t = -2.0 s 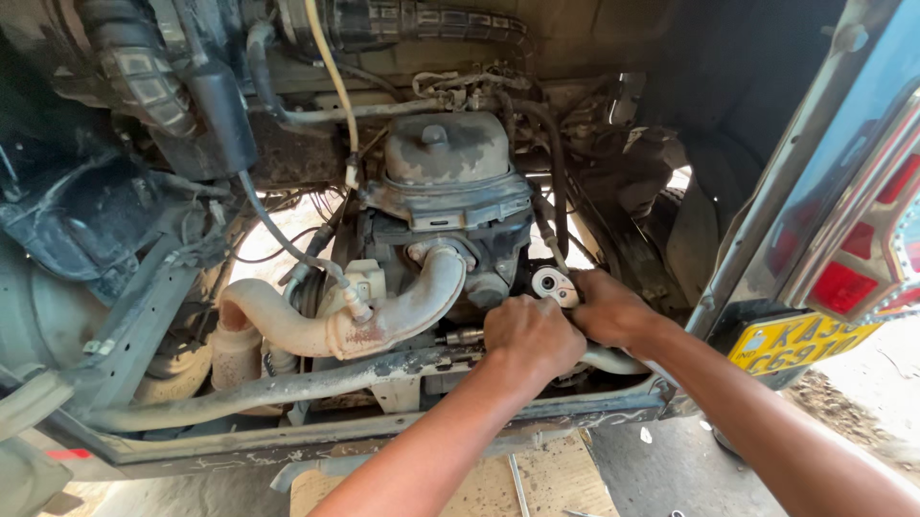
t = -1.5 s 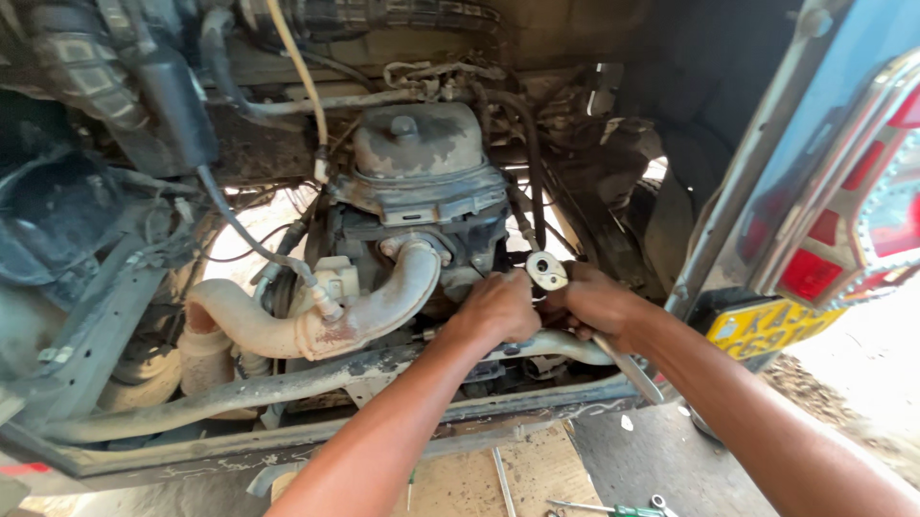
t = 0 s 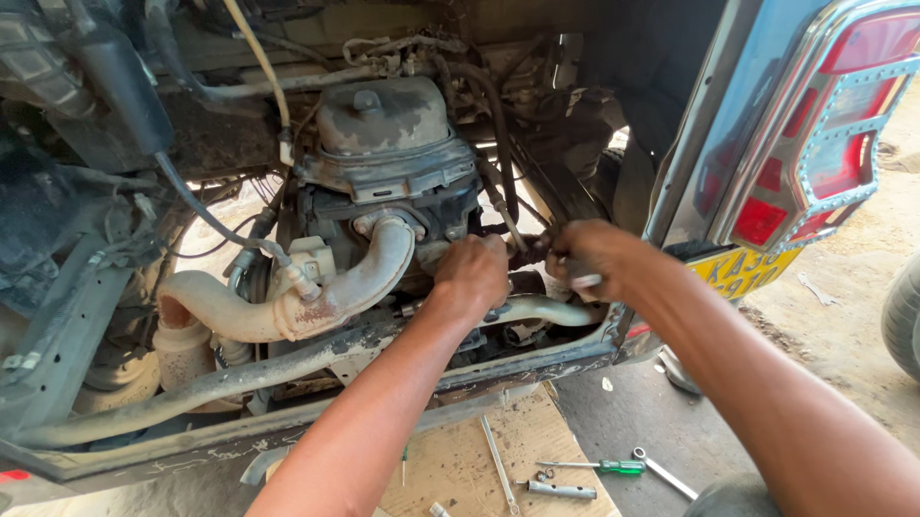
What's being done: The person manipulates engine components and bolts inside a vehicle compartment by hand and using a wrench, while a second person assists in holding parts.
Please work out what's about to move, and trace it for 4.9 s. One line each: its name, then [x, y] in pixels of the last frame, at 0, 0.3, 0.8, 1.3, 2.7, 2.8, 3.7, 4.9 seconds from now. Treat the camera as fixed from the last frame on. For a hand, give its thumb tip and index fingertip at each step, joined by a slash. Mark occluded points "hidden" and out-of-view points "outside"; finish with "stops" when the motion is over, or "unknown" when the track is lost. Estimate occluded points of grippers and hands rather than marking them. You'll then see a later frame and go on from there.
chrome ratchet wrench: [571, 276] [579, 268] [573, 193] [568, 201] [547, 226] [552, 230] [625, 334] [655, 374]
left hand: [487, 288]/[488, 279] [490, 288]/[490, 274] [505, 289]/[503, 256] [496, 286]/[498, 272] [504, 282]/[504, 259] [508, 275]/[510, 250] [518, 338]/[514, 290] [500, 280]/[497, 274]
right hand: [556, 243]/[547, 244] [545, 251]/[523, 256] [542, 211]/[517, 200] [517, 191]/[530, 216] [520, 138]/[512, 166] [534, 120]/[513, 158] [562, 164]/[548, 196] [556, 303]/[559, 294]

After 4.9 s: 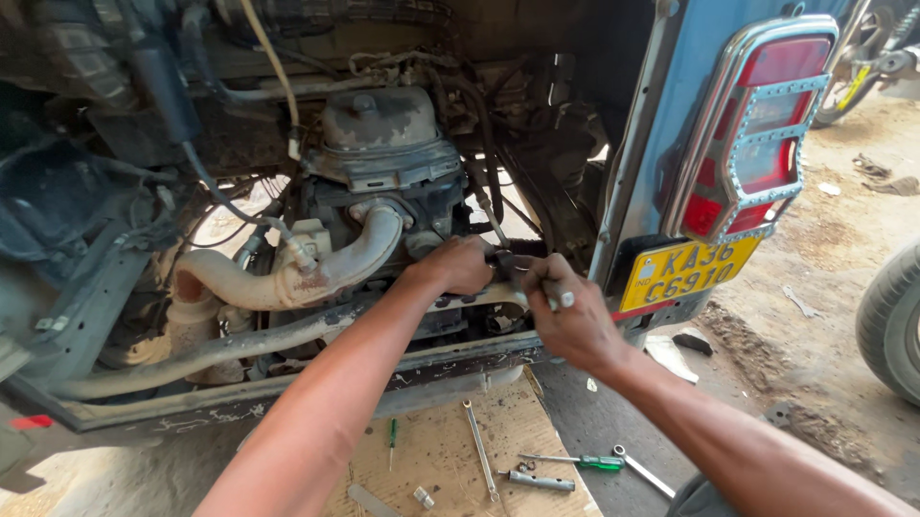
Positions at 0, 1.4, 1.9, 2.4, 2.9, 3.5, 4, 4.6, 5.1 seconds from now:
chrome ratchet wrench: [546, 286] [508, 217] [529, 235] [576, 258] [483, 435] stops
left hand: [485, 270]/[483, 265] [470, 277]/[478, 260] [469, 274]/[481, 257] [470, 275]/[475, 261] [467, 275]/[470, 263] [470, 272]/[477, 243] [469, 271]/[476, 259] [476, 276]/[481, 260] [473, 278]/[485, 250]
right hand: [530, 286]/[533, 278] [499, 190]/[513, 165] [519, 230]/[514, 226] [571, 224]/[570, 219] [518, 257]/[533, 256] [487, 269]/[491, 265] [489, 269]/[494, 268] [488, 267]/[487, 272] [488, 269]/[489, 260]

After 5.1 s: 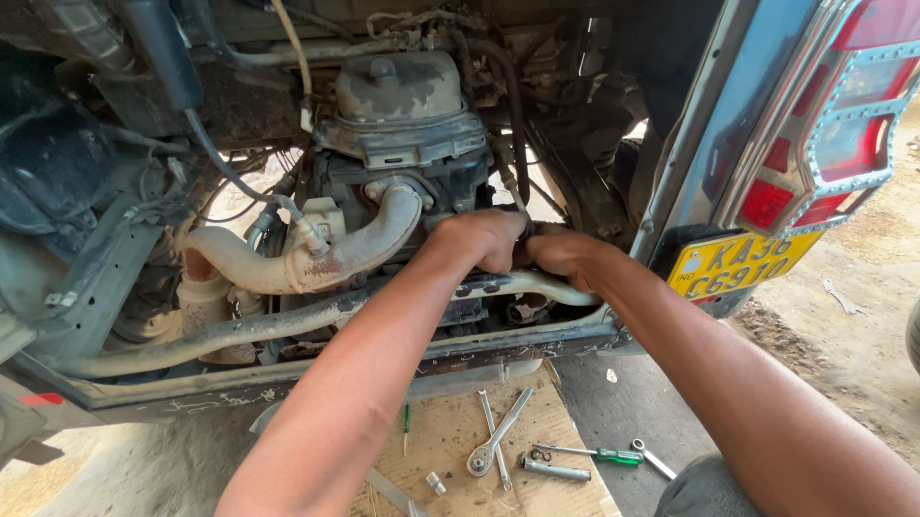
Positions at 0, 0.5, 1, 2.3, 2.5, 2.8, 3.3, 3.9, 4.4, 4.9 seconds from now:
left hand: [496, 267]/[509, 236] [491, 262]/[505, 238] [492, 268]/[500, 260] [495, 264]/[503, 237] [488, 263]/[498, 235] [489, 263]/[497, 242] [488, 266]/[491, 251] [491, 265]/[510, 219] [490, 263]/[508, 233] [496, 262]/[504, 238]

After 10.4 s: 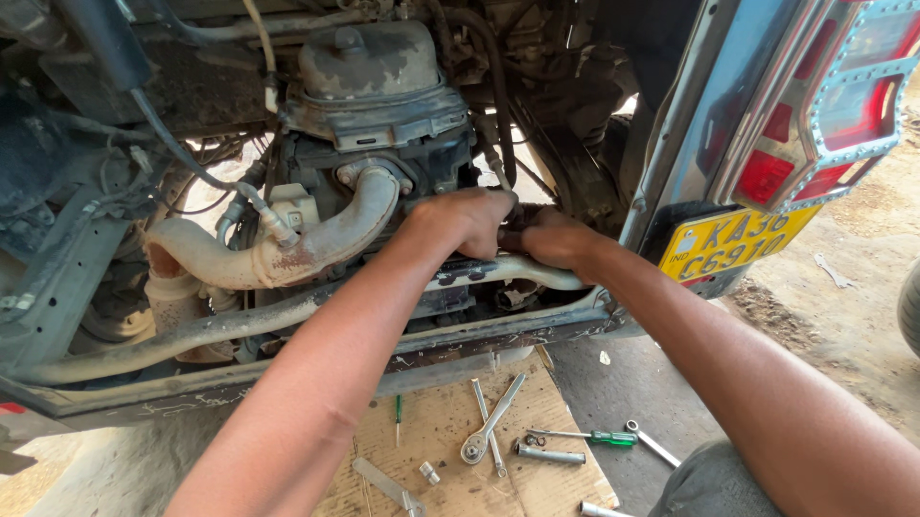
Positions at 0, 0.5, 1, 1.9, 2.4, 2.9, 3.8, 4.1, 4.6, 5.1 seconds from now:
socket with extension bar: hidden hidden hidden hidden hidden [465, 258] [460, 260] [473, 254] [499, 242] [501, 225]
left hand: [478, 250]/[491, 225] [477, 252]/[485, 235] [482, 247]/[491, 227] [479, 248]/[494, 227] [481, 250]/[470, 229] [496, 274]/[422, 250] [488, 245]/[424, 280] [492, 241]/[438, 304] [542, 255]/[451, 239] [432, 218]/[446, 201]
right hand: [501, 236]/[510, 246] [500, 240]/[508, 240] [502, 236]/[498, 241] [497, 239]/[506, 246] [483, 250]/[490, 231] [468, 242]/[482, 252] [478, 246]/[485, 246] [475, 242]/[479, 245] [518, 234]/[512, 247] [533, 224]/[530, 245]

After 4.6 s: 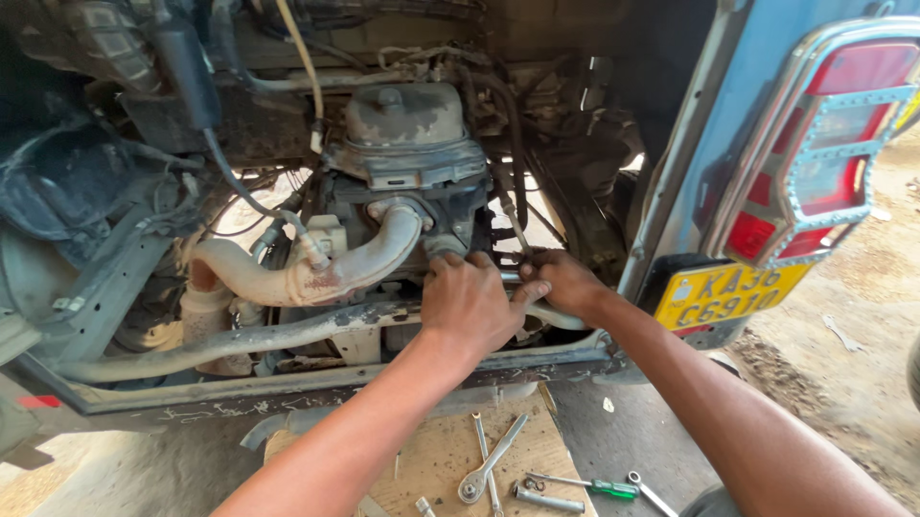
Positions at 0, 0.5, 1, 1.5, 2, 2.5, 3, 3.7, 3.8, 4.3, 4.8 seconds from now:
socket with extension bar: [510, 276] [513, 261] [539, 276] [608, 392] [629, 460] [635, 472] [620, 456] [583, 424] [575, 401] [517, 325] hidden
dark engine bolt: hidden [461, 242] [475, 249] hidden hidden hidden [538, 473] [549, 509] stops
left hand: [548, 290]/[467, 270] [451, 249]/[465, 236] [469, 256]/[477, 238] [583, 354]/[595, 345] [580, 442]/[583, 446] [569, 457]/[573, 456] [550, 471]/[547, 459] [576, 409]/[566, 447] [560, 375]/[572, 421] [511, 329]/[497, 319] [498, 334]/[484, 323]
right hand: [528, 271]/[522, 282] [543, 262]/[538, 282] [563, 295]/[575, 298] [635, 396]/[657, 392] [636, 463]/[657, 462] [647, 468]/[678, 483] [634, 454]/[663, 470] [621, 407]/[618, 406] [613, 385]/[609, 380] [534, 330]/[532, 315] [548, 311]/[541, 294]

